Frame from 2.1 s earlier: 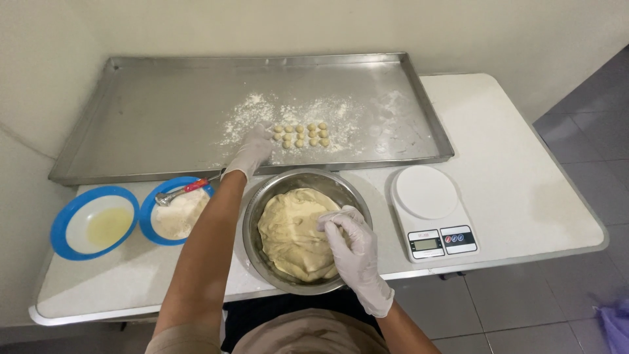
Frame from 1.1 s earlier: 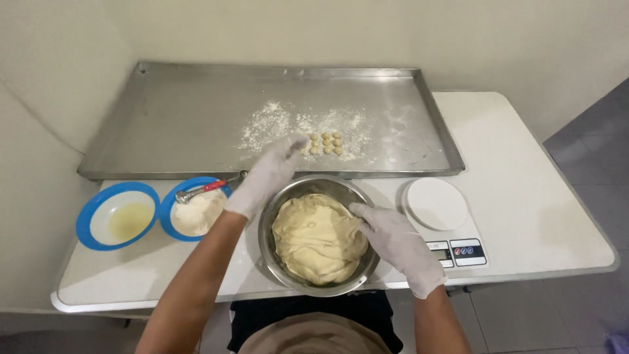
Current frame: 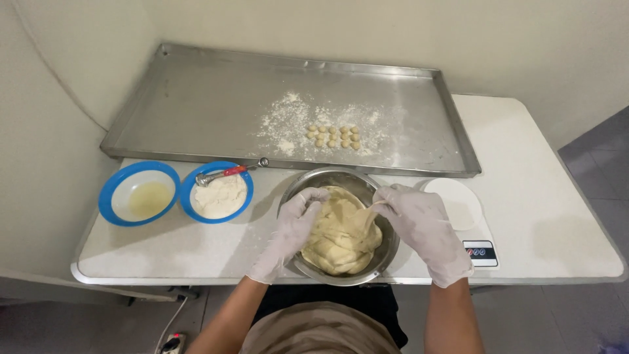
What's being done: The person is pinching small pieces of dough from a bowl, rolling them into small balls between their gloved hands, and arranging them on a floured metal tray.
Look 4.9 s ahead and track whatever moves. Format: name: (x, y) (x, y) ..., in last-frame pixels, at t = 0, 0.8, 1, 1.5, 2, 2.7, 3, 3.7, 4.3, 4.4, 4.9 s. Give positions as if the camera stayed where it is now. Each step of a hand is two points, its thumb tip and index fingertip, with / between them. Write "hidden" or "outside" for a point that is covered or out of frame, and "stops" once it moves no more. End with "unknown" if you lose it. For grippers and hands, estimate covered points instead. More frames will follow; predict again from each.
small dough ball: hidden hidden hidden (389, 194) (375, 212) (393, 190) (372, 202) (305, 227) hidden hidden hidden
left hand: (318, 203)/(329, 195) (316, 204)/(326, 196) (315, 204)/(325, 196) (316, 206)/(327, 195) (317, 205)/(327, 196) (316, 206)/(325, 196) (316, 198)/(328, 188) (283, 187)/(327, 181) (271, 189)/(322, 180) (264, 191)/(316, 179) (253, 193)/(308, 175)
right hand: (374, 211)/(382, 209) (367, 212)/(377, 213) (375, 212)/(384, 212) (383, 201)/(383, 194) (367, 223)/(367, 216) (390, 195)/(391, 193) (363, 210)/(373, 194) (305, 234)/(304, 226) (298, 261)/(296, 225) (298, 255)/(300, 216) (297, 258)/(301, 220)

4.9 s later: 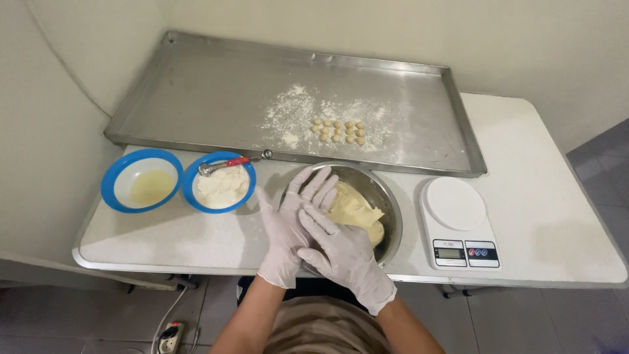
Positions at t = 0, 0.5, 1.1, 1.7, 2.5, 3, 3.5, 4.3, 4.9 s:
small dough ball: hidden (306, 222) (304, 228) (311, 211) (320, 189) (332, 197) (339, 203) (316, 227) hidden
left hand: (256, 184)/(312, 168) (245, 189)/(307, 165) (250, 188)/(309, 166) (323, 192)/(343, 191) (313, 189)/(313, 180) (325, 191)/(324, 181) (338, 199)/(334, 187) (284, 183)/(338, 176) (253, 187)/(314, 168)
right hand: (299, 251)/(304, 213) (304, 248)/(306, 212) (302, 244)/(303, 220) (339, 217)/(340, 212) (385, 203)/(383, 198) (348, 208)/(355, 204) (335, 212)/(340, 207) (312, 230)/(319, 219) (304, 249)/(306, 220)

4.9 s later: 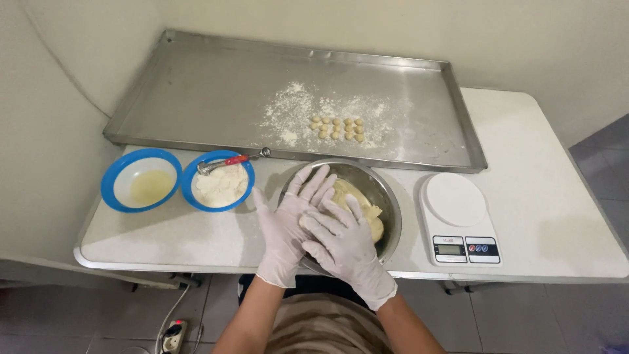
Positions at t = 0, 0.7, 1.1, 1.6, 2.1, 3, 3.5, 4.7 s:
left hand: (250, 185)/(311, 165) (252, 185)/(308, 164) (246, 201)/(287, 154) (242, 194)/(284, 148) (241, 183)/(285, 140) (246, 178)/(301, 143) (253, 180)/(305, 144) (248, 182)/(297, 143)
right hand: (302, 247)/(304, 218) (293, 263)/(291, 215) (304, 271)/(298, 208) (318, 252)/(309, 203) (320, 270)/(310, 214) (310, 266)/(298, 201) (316, 249)/(308, 192) (311, 263)/(303, 199)

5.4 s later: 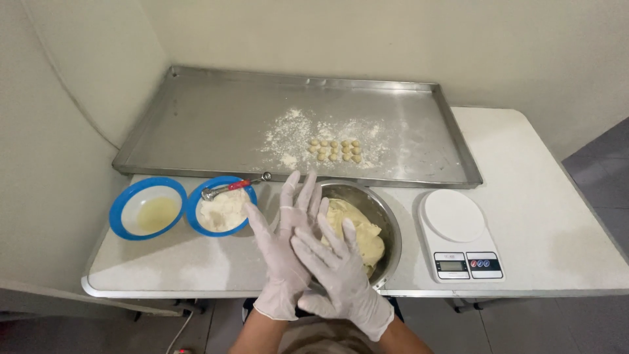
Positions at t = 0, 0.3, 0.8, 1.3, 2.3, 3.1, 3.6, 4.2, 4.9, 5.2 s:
left hand: (246, 204)/(297, 169) (243, 202)/(293, 163) (251, 205)/(302, 171) (248, 207)/(294, 170) (238, 201)/(285, 162) (237, 202)/(286, 165) (287, 194)/(303, 188) (259, 193)/(298, 170) (261, 197)/(308, 174) (265, 196)/(309, 173)
right hand: (302, 303)/(294, 239) (304, 307)/(301, 250) (303, 295)/(295, 233) (313, 283)/(305, 221) (313, 307)/(302, 251) (314, 298)/(295, 252) (298, 305)/(291, 248) (310, 284)/(306, 230) (298, 285)/(296, 225) (303, 305)/(296, 251)

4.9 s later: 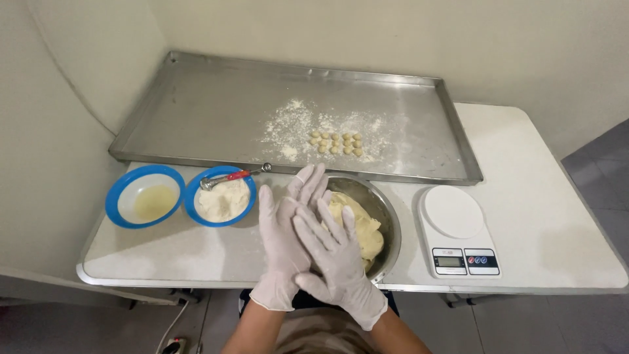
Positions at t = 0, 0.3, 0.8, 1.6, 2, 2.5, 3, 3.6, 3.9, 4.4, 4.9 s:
small dough ball: (308, 231) (310, 232) (314, 233) (339, 211) (316, 141) stops
left hand: (264, 188)/(311, 166) (268, 187)/(312, 166) (271, 186)/(317, 169) (339, 220)/(346, 205) (314, 147)/(322, 136) (308, 145)/(314, 138) (301, 152)/(319, 133) (316, 135)/(317, 131) (318, 125)/(320, 129) (310, 154)/(319, 125) (308, 154)/(317, 127)
right hand: (300, 278)/(298, 218) (304, 298)/(298, 244) (313, 239)/(315, 220) (351, 210)/(335, 208) (357, 221)/(343, 222) (354, 223)/(339, 225) (352, 224)/(339, 228) stops

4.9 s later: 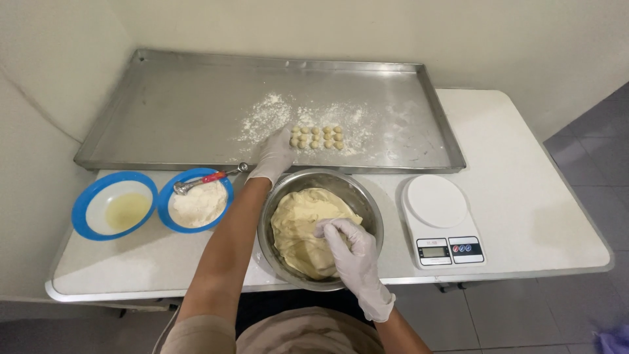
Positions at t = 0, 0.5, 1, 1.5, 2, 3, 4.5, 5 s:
left hand: (287, 152)/(295, 124) (289, 154)/(297, 129) (294, 125)/(295, 131) (286, 150)/(296, 129) (291, 126)/(290, 132) (280, 153)/(296, 128) stops

